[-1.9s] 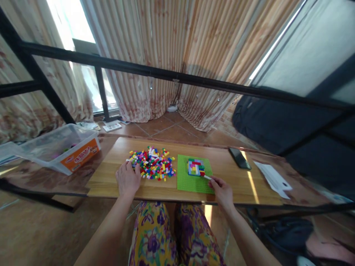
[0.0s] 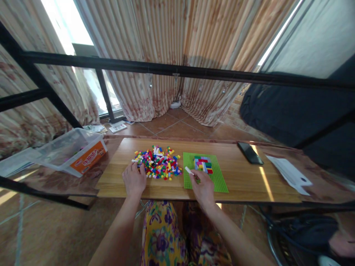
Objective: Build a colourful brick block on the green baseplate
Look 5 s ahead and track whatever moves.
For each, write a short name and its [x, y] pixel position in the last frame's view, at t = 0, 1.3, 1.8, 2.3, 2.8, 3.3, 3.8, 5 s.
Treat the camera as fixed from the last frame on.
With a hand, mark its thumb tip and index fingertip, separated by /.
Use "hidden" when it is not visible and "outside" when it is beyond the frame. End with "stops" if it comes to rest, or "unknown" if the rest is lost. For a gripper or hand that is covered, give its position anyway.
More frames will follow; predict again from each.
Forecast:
long white brick: [189, 171] [196, 167] stops
blue brick: hidden hidden hidden hidden hidden hidden [177, 171] [175, 161]
right hand: [192, 175]/[189, 172] [196, 170]/[195, 167] [210, 164]/[207, 161] [193, 150]/[196, 146] [191, 151]/[195, 149] [196, 150]/[192, 151] [176, 171]/[174, 169] [175, 162]/[173, 164]

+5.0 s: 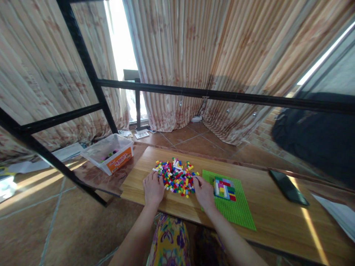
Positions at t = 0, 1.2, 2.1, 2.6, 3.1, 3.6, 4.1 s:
blue brick: [195, 177] [216, 193] [234, 199] [232, 198] [229, 193] [221, 188] [220, 187]
right hand: [195, 178]/[191, 179] [214, 197]/[210, 191] [235, 200]/[233, 196] [231, 201]/[230, 195] [230, 195]/[227, 189] [222, 191]/[217, 187] [221, 190]/[217, 188]

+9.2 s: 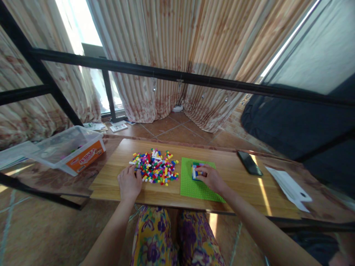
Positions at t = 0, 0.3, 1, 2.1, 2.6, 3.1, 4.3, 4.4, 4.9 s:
right hand: [197, 177]/[194, 172] [198, 177]/[194, 172] [197, 170]/[197, 167] [178, 179]/[177, 181] [200, 182]/[198, 182] [200, 176]/[198, 176] [202, 178]/[199, 175] [200, 179]/[197, 176] [178, 178]/[174, 177]

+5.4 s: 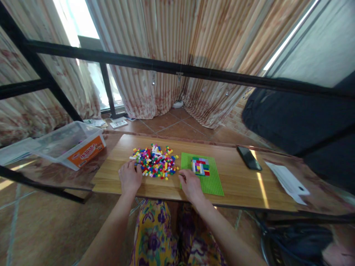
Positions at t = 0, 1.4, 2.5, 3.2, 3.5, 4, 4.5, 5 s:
right hand: [181, 176]/[177, 175] [201, 169]/[199, 169] [201, 168]/[201, 167] [178, 176]/[174, 174] [173, 175]/[170, 175] [190, 178]/[187, 177] [201, 173]/[197, 171] [198, 172]/[194, 173]

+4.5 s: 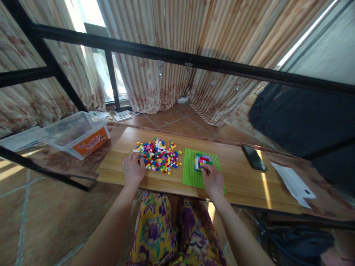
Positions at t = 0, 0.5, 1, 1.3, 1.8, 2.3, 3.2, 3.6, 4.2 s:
small yellow brick: hidden hidden hidden hidden hidden hidden [190, 171] [202, 166] [200, 164]
right hand: [204, 169]/[200, 167] [201, 168]/[197, 169] [201, 168]/[198, 166] [203, 166]/[199, 165] [202, 166]/[199, 166] [192, 173]/[188, 171] [191, 172]/[189, 172] [204, 168]/[201, 167] [202, 167]/[198, 166]

